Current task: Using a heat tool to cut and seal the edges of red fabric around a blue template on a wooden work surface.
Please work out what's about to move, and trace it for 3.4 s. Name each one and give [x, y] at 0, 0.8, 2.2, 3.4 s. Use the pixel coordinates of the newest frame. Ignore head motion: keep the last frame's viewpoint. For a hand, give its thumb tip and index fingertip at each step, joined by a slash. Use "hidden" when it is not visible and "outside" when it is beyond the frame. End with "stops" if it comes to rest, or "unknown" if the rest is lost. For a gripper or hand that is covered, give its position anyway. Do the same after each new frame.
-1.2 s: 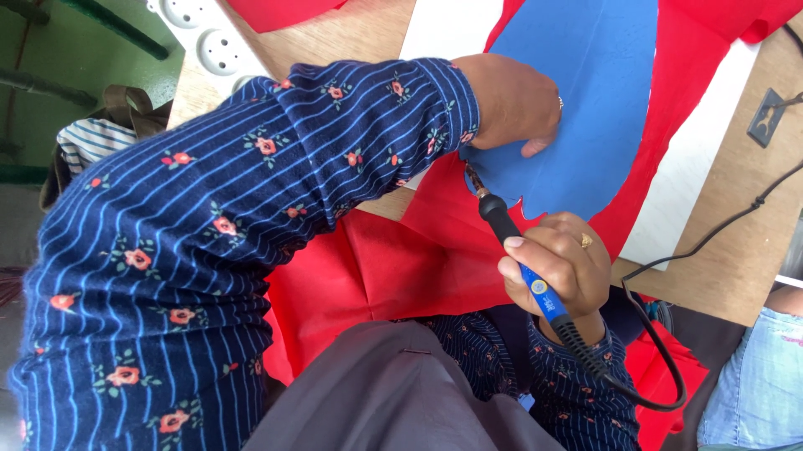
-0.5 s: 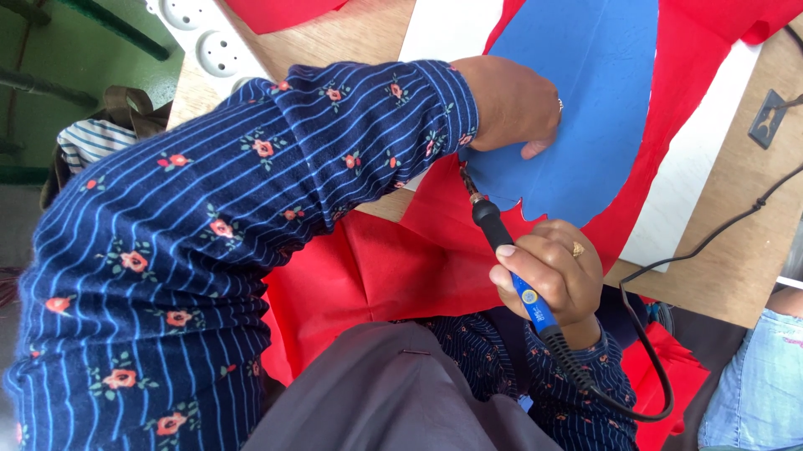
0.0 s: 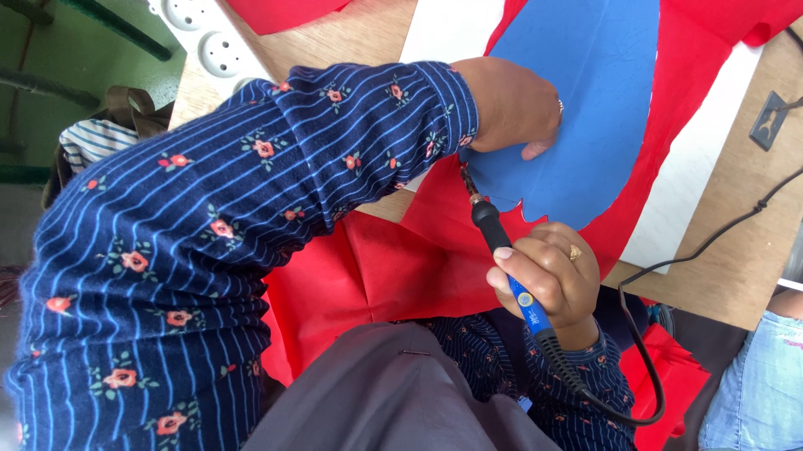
blue and black soldering iron: [507, 263] [484, 270] [465, 265] [459, 254]
left hand: [516, 148]/[522, 149] [484, 114]/[529, 158] [497, 132]/[534, 160] [504, 143]/[528, 160]
right hand: [489, 267]/[504, 255] [471, 282]/[476, 261] [447, 268]/[455, 257] [443, 250]/[449, 247]

